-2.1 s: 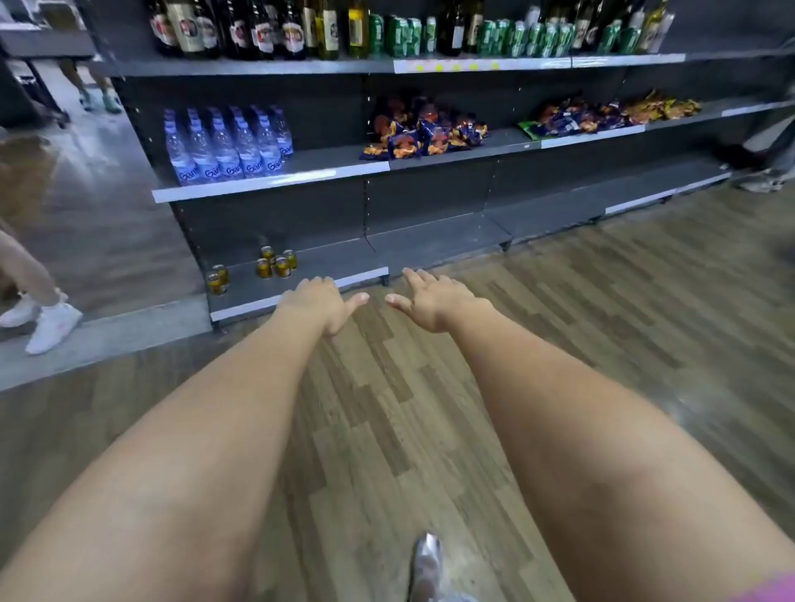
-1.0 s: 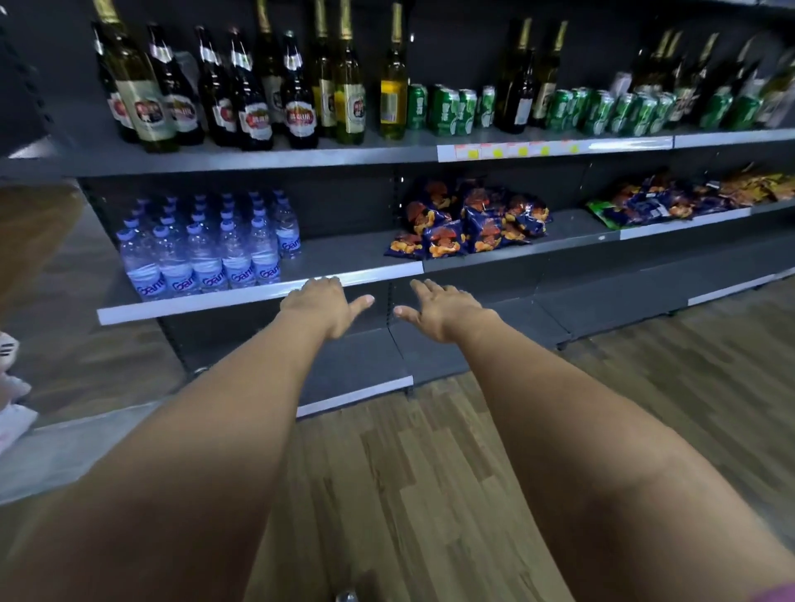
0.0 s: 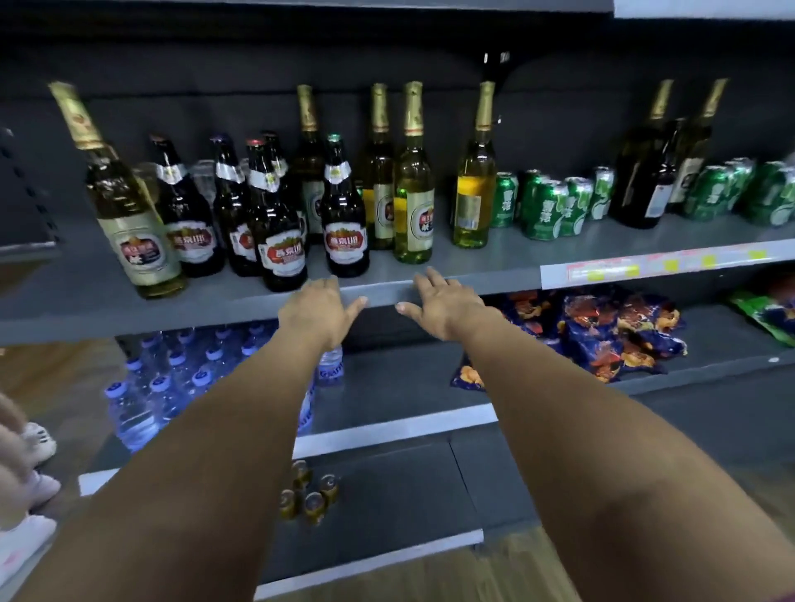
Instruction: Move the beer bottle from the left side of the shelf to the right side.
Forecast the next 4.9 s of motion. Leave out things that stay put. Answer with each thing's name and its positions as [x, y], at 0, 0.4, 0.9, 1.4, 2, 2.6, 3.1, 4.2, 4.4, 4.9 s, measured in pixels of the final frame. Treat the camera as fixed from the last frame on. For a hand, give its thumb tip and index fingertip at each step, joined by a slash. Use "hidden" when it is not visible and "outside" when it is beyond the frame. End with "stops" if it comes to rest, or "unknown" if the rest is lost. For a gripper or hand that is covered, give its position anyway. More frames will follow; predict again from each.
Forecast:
brown beer bottle with green cap: [344, 218] [344, 218] [341, 217] [343, 216] [377, 211] [673, 312] outside outside outside outside
left hand: [363, 292]/[331, 280] [322, 227]/[294, 193] [297, 203]/[227, 188] [301, 221]/[234, 202] [315, 215]/[292, 198] [585, 320]/[557, 296] outside outside outside outside
right hand: [397, 299]/[415, 268] [369, 244]/[384, 209] [326, 225]/[361, 179] [319, 227]/[359, 206] [352, 226]/[395, 208] [632, 319]/[700, 316] outside outside outside outside

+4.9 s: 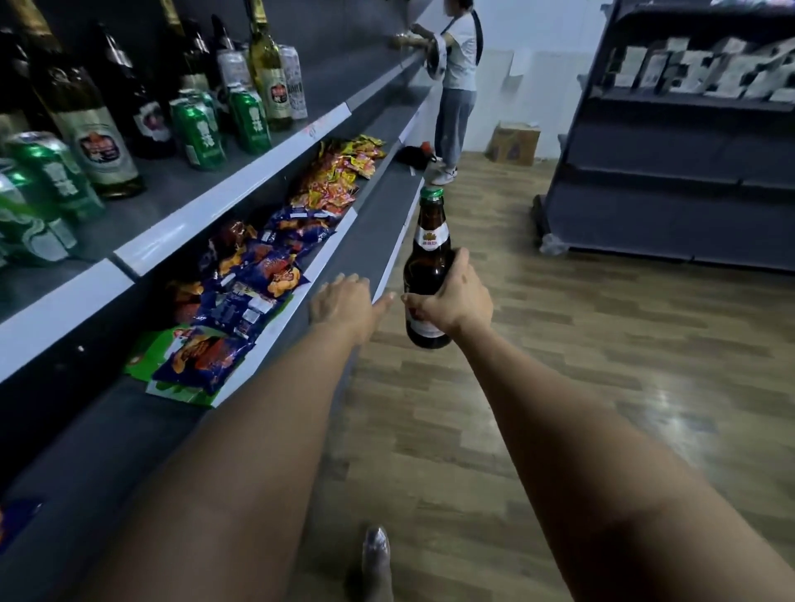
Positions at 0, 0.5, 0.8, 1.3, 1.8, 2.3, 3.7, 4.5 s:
brown beer bottle with green cap: [429, 273] [406, 175] [414, 151] [421, 112] [368, 69] [334, 52] [337, 59] hidden
left hand: [390, 290]/[361, 282] [373, 188]/[354, 191] [383, 167]/[365, 171] [394, 128]/[376, 133] [348, 94]/[332, 100] [326, 95]/[315, 88] [329, 118]/[312, 119] [413, 301]/[407, 330]
right hand: [403, 292]/[447, 268] [390, 193]/[418, 174] [400, 164]/[425, 150] [410, 124]/[426, 111] [358, 84]/[368, 62] [325, 66]/[331, 47] [330, 102]/[313, 87] [397, 288]/[355, 291]

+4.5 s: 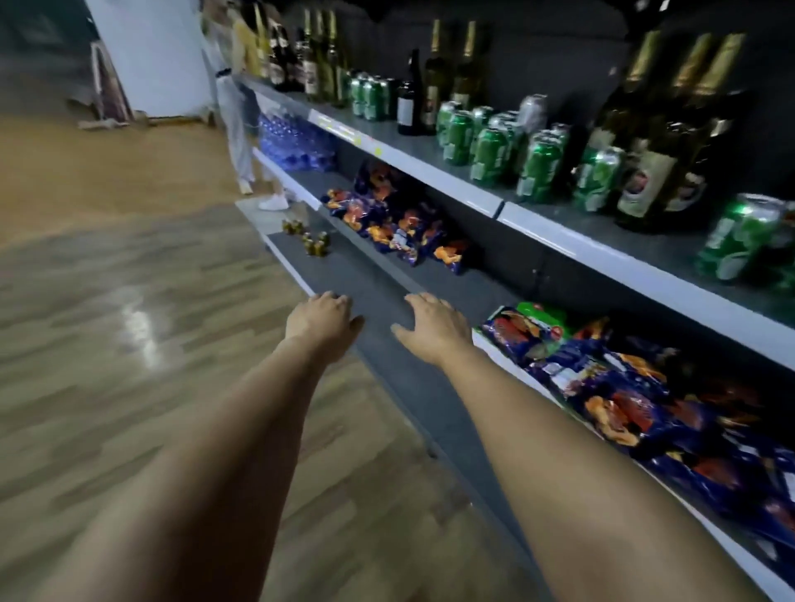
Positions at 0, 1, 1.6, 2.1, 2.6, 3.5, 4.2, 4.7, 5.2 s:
left hand: [363, 312]/[348, 304] [261, 205]/[250, 205] [243, 164]/[235, 166] [234, 139]/[228, 141] [236, 107]/[231, 109] [245, 84]/[246, 84] [273, 78]/[276, 79] stops
right hand: [393, 322]/[408, 291] [290, 208]/[299, 198] [267, 166]/[275, 163] [251, 138]/[259, 135] [249, 108]/[254, 103] [255, 63]/[261, 60] [269, 61]/[289, 54] [269, 63]/[287, 56] [265, 61]/[276, 54]

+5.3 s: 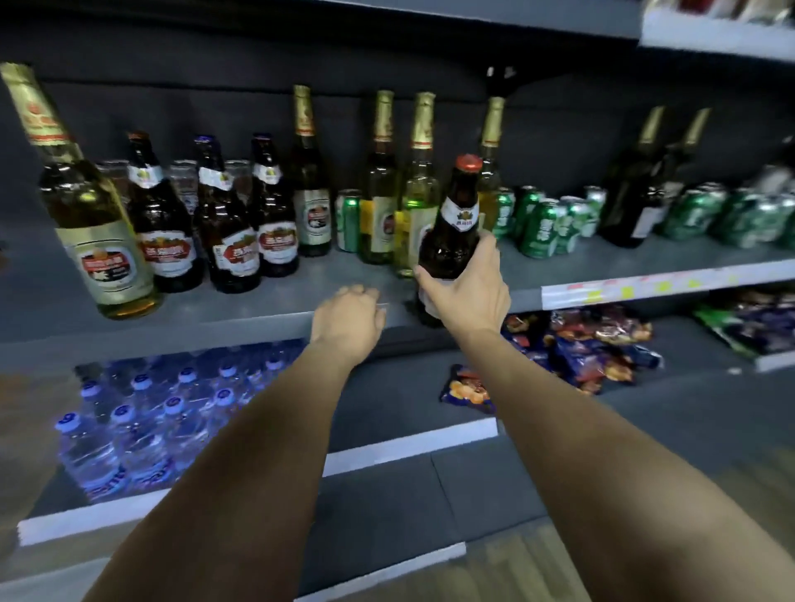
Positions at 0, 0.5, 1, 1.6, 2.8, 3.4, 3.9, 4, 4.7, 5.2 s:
brown beer bottle with red cap: [450, 246] [792, 402] outside outside outside outside outside outside outside outside
left hand: [382, 303]/[372, 302] [674, 404]/[653, 388] outside outside outside outside outside outside outside outside
right hand: [420, 264]/[475, 233] [746, 404]/outside outside outside outside outside outside outside outside outside

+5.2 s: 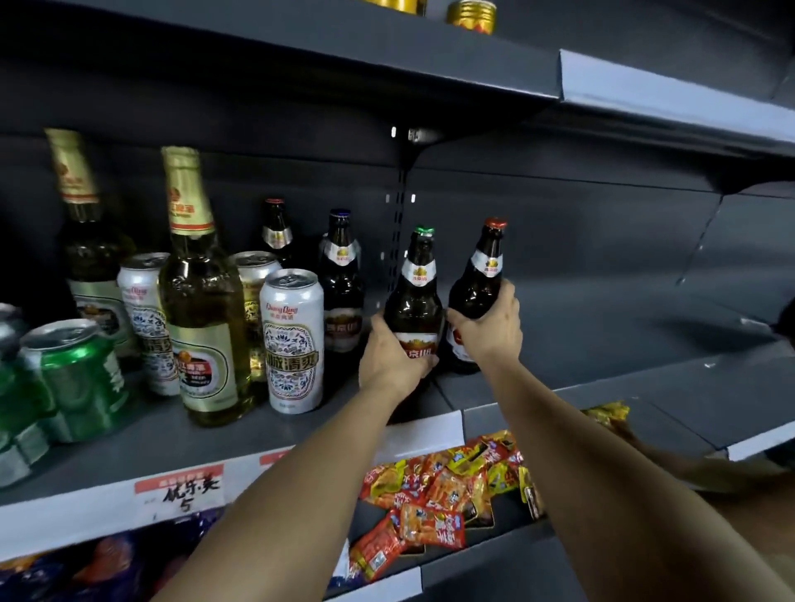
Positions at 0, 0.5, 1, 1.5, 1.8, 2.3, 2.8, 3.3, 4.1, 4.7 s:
brown beer bottle with green cap: [414, 312] [402, 292] [398, 288] [404, 294] [404, 294] hidden hidden hidden hidden hidden
brown beer bottle with red cap: [475, 302] [451, 287] [451, 285] [453, 290] [453, 290] hidden hidden hidden hidden hidden
left hand: [436, 357]/[388, 318] [423, 327]/[376, 302] [417, 333]/[371, 315] [410, 367]/[383, 345] [304, 433]/[286, 411] unknown
right hand: [449, 309]/[492, 283] [429, 300]/[463, 273] [431, 305]/[472, 270] [425, 358]/[455, 325] [332, 404]/[363, 355] outside unknown

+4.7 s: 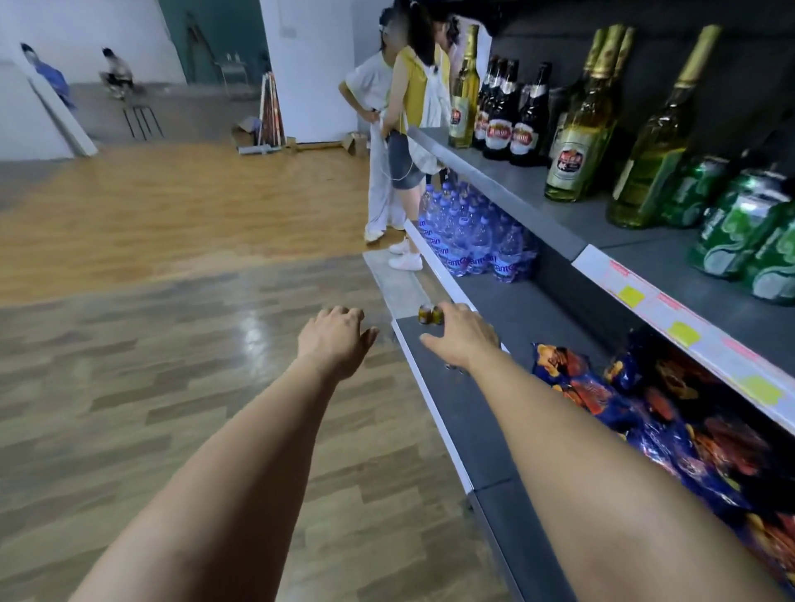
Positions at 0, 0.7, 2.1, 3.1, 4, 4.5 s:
brown beer bottle with blue cap: [530, 123] [530, 123] [538, 125] [516, 114] [390, 442] outside
left hand: [374, 326]/[358, 318] [363, 204]/[358, 202] [484, 148]/[485, 150] [493, 155]/[498, 158] [421, 403]/[454, 413] outside
right hand: [420, 335]/[439, 312] [402, 212]/[423, 199] [515, 131]/[558, 120] [500, 121]/[534, 111] [399, 416]/[395, 471] outside

